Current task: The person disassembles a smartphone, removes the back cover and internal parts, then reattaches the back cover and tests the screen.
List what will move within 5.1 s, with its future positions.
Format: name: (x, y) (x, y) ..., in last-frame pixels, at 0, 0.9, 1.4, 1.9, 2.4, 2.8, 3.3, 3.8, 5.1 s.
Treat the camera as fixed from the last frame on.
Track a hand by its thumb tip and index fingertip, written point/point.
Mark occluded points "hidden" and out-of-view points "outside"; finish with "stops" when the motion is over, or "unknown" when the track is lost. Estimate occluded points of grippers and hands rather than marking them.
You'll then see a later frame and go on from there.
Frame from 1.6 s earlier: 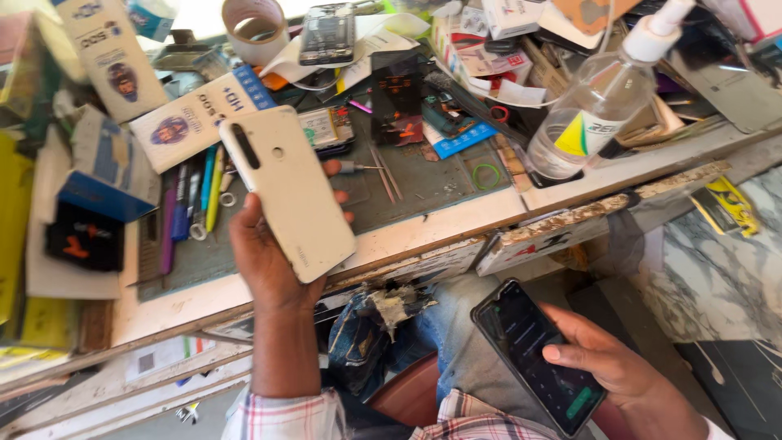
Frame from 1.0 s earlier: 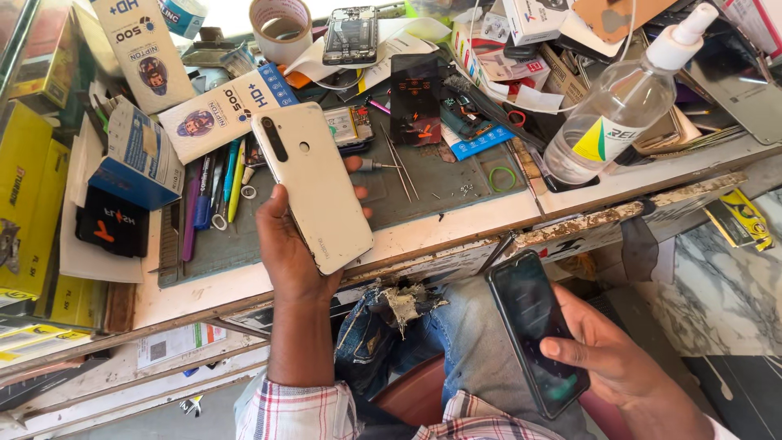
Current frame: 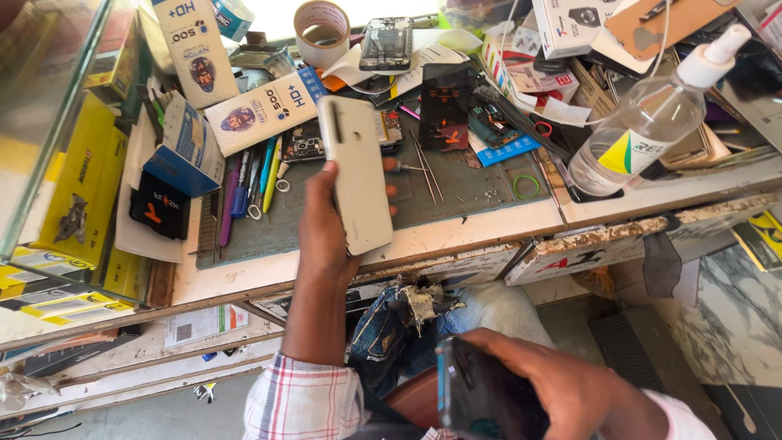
white smartphone: (356, 175) (372, 201) (369, 201) (369, 201) (369, 201) (369, 201) (369, 201) (369, 201) (430, 345)
black smartphone: (489, 394) (509, 373) (486, 369) (421, 372) (206, 357) (186, 326) stops
left hand: (330, 163)/(373, 148) (376, 235)/(382, 168) (397, 257)/(384, 191) (389, 368)/(399, 358) (154, 375)/(177, 367) (149, 337)/(165, 335) (255, 325)/(252, 327) (379, 239)/(368, 163) (451, 400)/(425, 326)
right hand: outside/(449, 345) (520, 427)/(502, 327) (496, 430)/(469, 327) (442, 426)/(431, 313) (473, 376)/(459, 310) (478, 368)/(466, 312) (545, 425)/(514, 379) (639, 436)/(615, 412) (485, 373)/(470, 325)

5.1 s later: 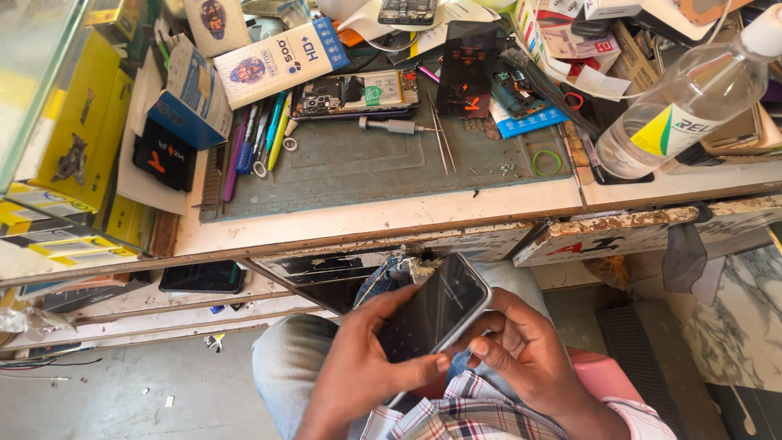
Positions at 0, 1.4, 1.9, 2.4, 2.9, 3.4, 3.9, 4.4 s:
white smartphone: (430, 318) (453, 335) (441, 289) (372, 183) (348, 171) stops
white phone back cover: hidden hidden hidden (367, 170) (346, 135) (455, 69) stops
left hand: (443, 366)/(424, 296) (475, 383)/(428, 309) (458, 338)/(417, 267) (344, 187)/(369, 152) (317, 160)/(355, 135) (307, 161)/(339, 133) (307, 164)/(339, 134) (316, 169)/(339, 136)
right hand: (480, 344)/(469, 298) (484, 357)/(468, 298) (475, 336)/(458, 275) (381, 252)/(386, 190) (374, 185)/(372, 150) (483, 78)/(450, 81) (499, 80)/(500, 47) (436, 132)/(430, 97)

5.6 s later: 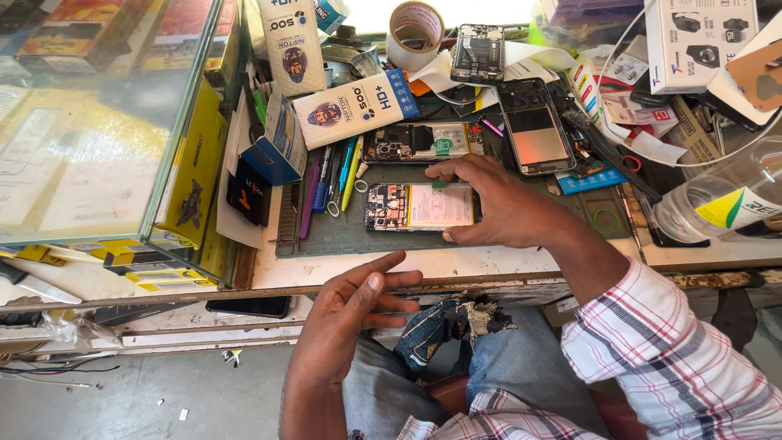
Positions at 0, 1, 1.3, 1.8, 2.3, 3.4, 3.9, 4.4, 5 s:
left hand: (381, 273)/(399, 255) (389, 277)/(405, 254) (390, 274)/(402, 252) (479, 286)/(477, 259) (504, 319)/(509, 317) (509, 296)/(516, 308) (511, 301)/(515, 301) (509, 305)/(508, 305) (508, 308)/(503, 301)
right hand: (449, 240)/(431, 174) (538, 206)/(521, 190) (543, 218)/(549, 215) (517, 263)/(528, 253) (528, 319)/(539, 306) (531, 312)/(530, 298) (526, 311)/(530, 297) (516, 318)/(524, 300) (515, 313)/(522, 299)

